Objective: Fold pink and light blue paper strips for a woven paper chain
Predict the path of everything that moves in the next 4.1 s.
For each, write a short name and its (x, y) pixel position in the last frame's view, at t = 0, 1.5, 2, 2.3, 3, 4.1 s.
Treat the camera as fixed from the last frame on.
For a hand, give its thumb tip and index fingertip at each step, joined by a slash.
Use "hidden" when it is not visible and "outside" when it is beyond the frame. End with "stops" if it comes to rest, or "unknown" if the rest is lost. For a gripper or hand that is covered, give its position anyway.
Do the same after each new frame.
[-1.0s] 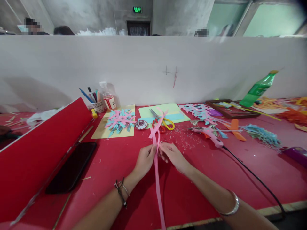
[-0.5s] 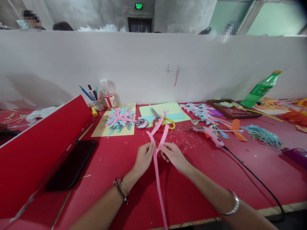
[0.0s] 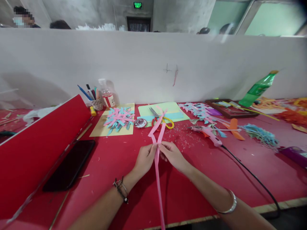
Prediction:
long pink paper strips: (157, 161) (155, 158) (156, 156) (156, 155) (157, 151) (157, 147)

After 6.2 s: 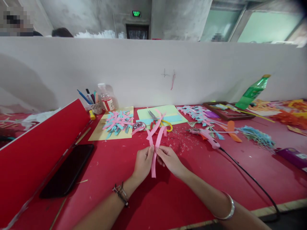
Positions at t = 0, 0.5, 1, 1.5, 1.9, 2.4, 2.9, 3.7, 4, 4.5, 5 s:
long pink paper strips: (155, 149) (157, 146) (158, 146) (158, 146) (157, 147) (157, 144) (157, 142) (156, 140) (160, 138) (158, 141) (167, 152)
left hand: (154, 146)/(158, 159) (156, 147)/(161, 160) (156, 147)/(159, 159) (156, 147)/(160, 158) (154, 146)/(158, 159) (155, 147)/(158, 157) (155, 147)/(159, 157) (155, 146)/(156, 162) (149, 142)/(151, 156) (155, 147)/(155, 160) (168, 157)/(166, 161)
right hand: (155, 149)/(158, 159) (157, 147)/(159, 157) (157, 148)/(160, 157) (158, 147)/(160, 157) (156, 149)/(158, 158) (156, 148)/(158, 157) (156, 148)/(157, 158) (155, 149)/(158, 159) (159, 146)/(162, 156) (155, 152)/(157, 158) (160, 144)/(156, 149)

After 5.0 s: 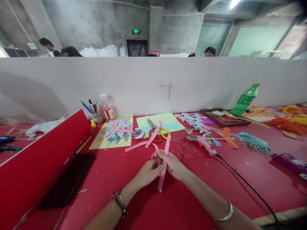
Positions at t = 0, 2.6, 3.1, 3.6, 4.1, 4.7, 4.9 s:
long pink paper strips: (165, 160) hidden hidden hidden (76, 165) stops
folded pink paper strip: (154, 135) (154, 135) (154, 135) (154, 135) (154, 135) (152, 134) (144, 133)
right hand: (158, 152)/(154, 157) (162, 154)/(162, 153) (160, 157)/(160, 155) (159, 158)/(157, 157) stops

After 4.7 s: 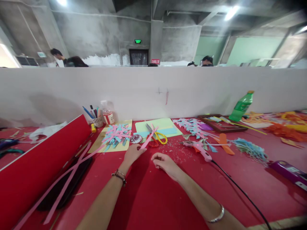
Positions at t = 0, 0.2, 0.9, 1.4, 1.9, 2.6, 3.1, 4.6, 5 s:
long pink paper strips: (75, 169) (75, 169) (75, 169) (74, 173) (72, 167) (68, 174) stops
folded pink paper strip: (148, 139) (140, 138) (105, 149) (75, 157) hidden hidden hidden hidden hidden
light blue paper strip: (165, 132) (165, 132) (165, 132) (165, 132) (165, 132) (165, 132) (165, 132) (158, 130) (163, 125)
left hand: (145, 148)/(141, 150) (133, 143)/(132, 150) unknown
right hand: (153, 162)/(152, 161) (153, 163)/(152, 161) (154, 163)/(153, 163) (153, 162)/(153, 163) (155, 152)/(154, 154) (163, 131)/(159, 129) (164, 129)/(164, 127) (163, 125)/(164, 125) (172, 112)/(174, 113)

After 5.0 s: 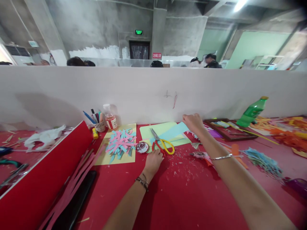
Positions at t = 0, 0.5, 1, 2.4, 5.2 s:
light blue paper strip: (173, 133) (177, 127) (182, 122) (151, 194) (114, 135)
left hand: (163, 158)/(162, 157) (162, 155)/(161, 156) (161, 153)/(159, 153) (144, 171)/(143, 160) (111, 128)/(114, 125)
right hand: (183, 120)/(184, 121) (185, 113)/(186, 113) (196, 111)/(197, 110) (168, 172)/(165, 169) (155, 189)/(148, 191)

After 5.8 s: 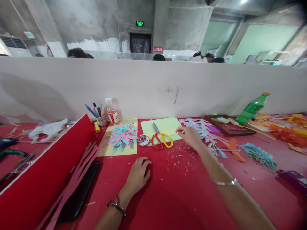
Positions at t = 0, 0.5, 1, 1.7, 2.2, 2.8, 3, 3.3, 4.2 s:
scissors with red and yellow handles: (159, 135) (159, 135) (159, 135) (162, 126) (163, 110) (158, 123) stops
left hand: (148, 169)/(152, 163) (149, 169)/(154, 162) (161, 148)/(160, 146) (162, 142)/(161, 141) (161, 163)/(163, 150) (162, 166)/(164, 157) (162, 165)/(164, 157) (162, 165)/(165, 158) (149, 142)/(143, 131)
right hand: (179, 133)/(175, 133) (180, 134)/(173, 129) (173, 133)/(170, 128) (167, 123)/(162, 129) (166, 119)/(164, 111) (163, 126)/(161, 122) (161, 127)/(160, 122) (164, 139)/(159, 132) (165, 133)/(164, 134)

